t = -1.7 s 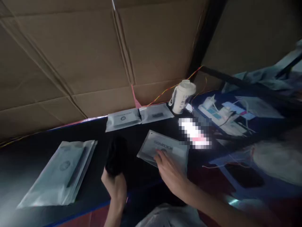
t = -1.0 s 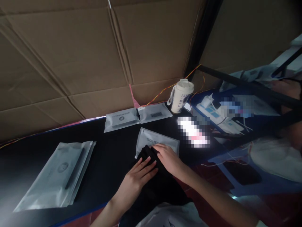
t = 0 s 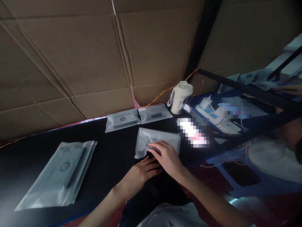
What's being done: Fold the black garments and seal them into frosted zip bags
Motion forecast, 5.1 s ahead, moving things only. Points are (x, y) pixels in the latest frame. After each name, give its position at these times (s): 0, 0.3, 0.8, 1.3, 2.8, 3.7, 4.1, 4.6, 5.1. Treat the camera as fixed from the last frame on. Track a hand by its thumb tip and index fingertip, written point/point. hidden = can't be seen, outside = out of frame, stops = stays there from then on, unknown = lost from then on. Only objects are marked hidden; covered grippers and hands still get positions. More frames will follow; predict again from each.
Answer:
black garment: (152, 159) (154, 160) (155, 160) (158, 161) hidden (148, 160) hidden hidden hidden
frosted zip bag with logo: (158, 144) (156, 144) (156, 143) (157, 145) (161, 148) (156, 153) (162, 162) (161, 161) (164, 158)
left hand: (154, 174)/(166, 173) (146, 172)/(163, 167) (141, 174)/(159, 163) (144, 170)/(157, 151) (167, 164)/(164, 157) (135, 149)/(135, 148) (141, 145)/(140, 149) (143, 136)/(142, 140) (152, 158)/(150, 167)
right hand: (151, 149)/(147, 146) (155, 156)/(149, 152) (165, 156)/(161, 151) (176, 163)/(167, 158) (159, 151)/(153, 150) (153, 154)/(150, 153) (143, 143)/(140, 138) (144, 135)/(143, 138) (146, 132)/(146, 136)

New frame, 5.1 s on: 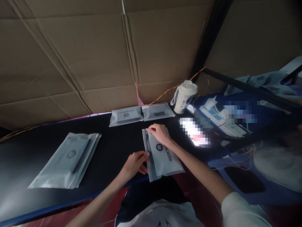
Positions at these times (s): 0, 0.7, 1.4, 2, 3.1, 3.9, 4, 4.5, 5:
frosted zip bag with logo: (163, 154) (162, 158) (160, 156) (141, 154) (125, 114) stops
frosted zip bag with logo: (66, 160) (66, 160) (66, 160) (66, 160) (66, 160) (96, 151) (120, 155) (145, 155) (147, 152)
left hand: (152, 153)/(149, 161) (156, 178)/(157, 188) (156, 175)/(156, 178) (136, 155)/(135, 151) (118, 137)/(118, 137) (106, 159)/(108, 156) (124, 166)/(129, 162) (156, 177)/(163, 168) (155, 171)/(164, 169)
right hand: (147, 129)/(148, 132) (147, 138)/(148, 131) (148, 155)/(151, 140) (170, 141)/(164, 137) (167, 146)/(166, 147) (165, 149)/(164, 147) (163, 153)/(162, 147) (169, 162)/(164, 162) (170, 164)/(165, 166)

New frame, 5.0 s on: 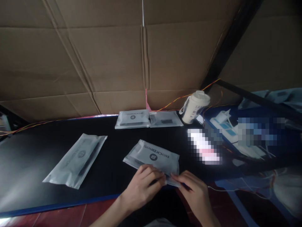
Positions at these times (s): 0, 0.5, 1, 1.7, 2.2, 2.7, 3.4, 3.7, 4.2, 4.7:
frosted zip bag with logo: (153, 161) (160, 163) (161, 163) (159, 159) (162, 160) (162, 159) (164, 161) (168, 165) (165, 157) (162, 160)
left hand: (160, 184)/(170, 184) (130, 163)/(134, 161) (133, 150)/(135, 148) (142, 149)/(140, 142) (145, 158)/(147, 151) (144, 157)/(145, 150) (151, 162)/(152, 161) (162, 162)/(163, 164) (148, 158)/(147, 160) (159, 159)/(158, 155)
right hand: (176, 179)/(171, 180) (182, 183)/(177, 183) (176, 186)/(178, 196) (161, 184)/(159, 179) (171, 154)/(176, 149) (170, 150)/(172, 153) (176, 150)/(174, 152) (178, 149)/(173, 152) (177, 148)/(172, 149) (167, 146)/(167, 148)

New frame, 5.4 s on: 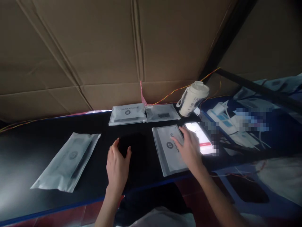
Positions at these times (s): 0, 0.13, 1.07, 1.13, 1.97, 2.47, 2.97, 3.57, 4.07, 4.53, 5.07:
frosted zip bag with logo: (172, 149) (172, 149) (180, 152) stops
black garment: (132, 154) (134, 151) (147, 150) (143, 152) (132, 153) (120, 154) (118, 152) (129, 145) (125, 151) (129, 160) (131, 161)
left hand: (130, 147)/(120, 140) (134, 148)/(124, 138) (144, 145)/(144, 144) (135, 148)/(134, 146) (140, 153)/(143, 149) (74, 157)/(74, 154) (63, 164)/(65, 158) (106, 139)/(106, 140) (87, 169)/(82, 169) (122, 152)/(122, 146) (131, 150)/(130, 135)
right hand: (172, 138)/(179, 128) (164, 146)/(168, 133) (167, 150)/(171, 138) (167, 150)/(171, 138) (157, 158)/(151, 156) (156, 151)/(154, 153) (154, 143)/(154, 143) (153, 128)/(155, 129) (165, 151)/(167, 152) (161, 186)/(162, 175) (143, 141)/(147, 129)

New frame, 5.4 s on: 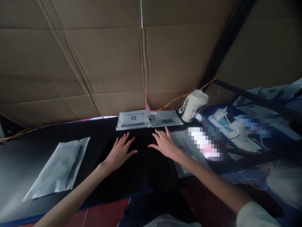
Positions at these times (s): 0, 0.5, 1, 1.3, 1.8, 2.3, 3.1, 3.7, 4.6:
black garment: (138, 166) (134, 165) (134, 164) (135, 164) (133, 163) (134, 163) (137, 158) (134, 153) (131, 145)
left hand: (136, 151)/(134, 139) (143, 181)/(140, 156) (140, 181)/(139, 157) (132, 165)/(131, 150) (107, 138)/(107, 137) (123, 203)/(125, 179) (104, 177)/(104, 175) (94, 160)/(94, 159) (106, 136)/(103, 140)
right hand: (149, 145)/(152, 134) (150, 180)/(153, 154) (152, 187)/(154, 155) unknown

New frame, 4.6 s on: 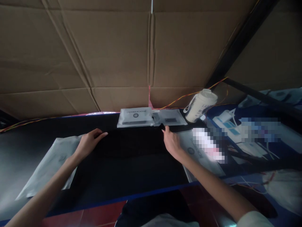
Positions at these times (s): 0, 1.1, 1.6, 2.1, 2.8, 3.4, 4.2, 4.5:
black garment: (133, 144) (133, 144) (133, 145) (133, 145) (130, 148) (142, 148) (151, 147) (152, 147)
left hand: (107, 133)/(103, 137) (106, 145)/(101, 145) unknown
right hand: (164, 131)/(166, 128) (161, 135)/(163, 134) (165, 131)/(164, 133) (161, 121)/(163, 126) (157, 149)/(156, 138) (159, 150)/(158, 142) (164, 143)/(163, 142) (169, 144)/(169, 144)

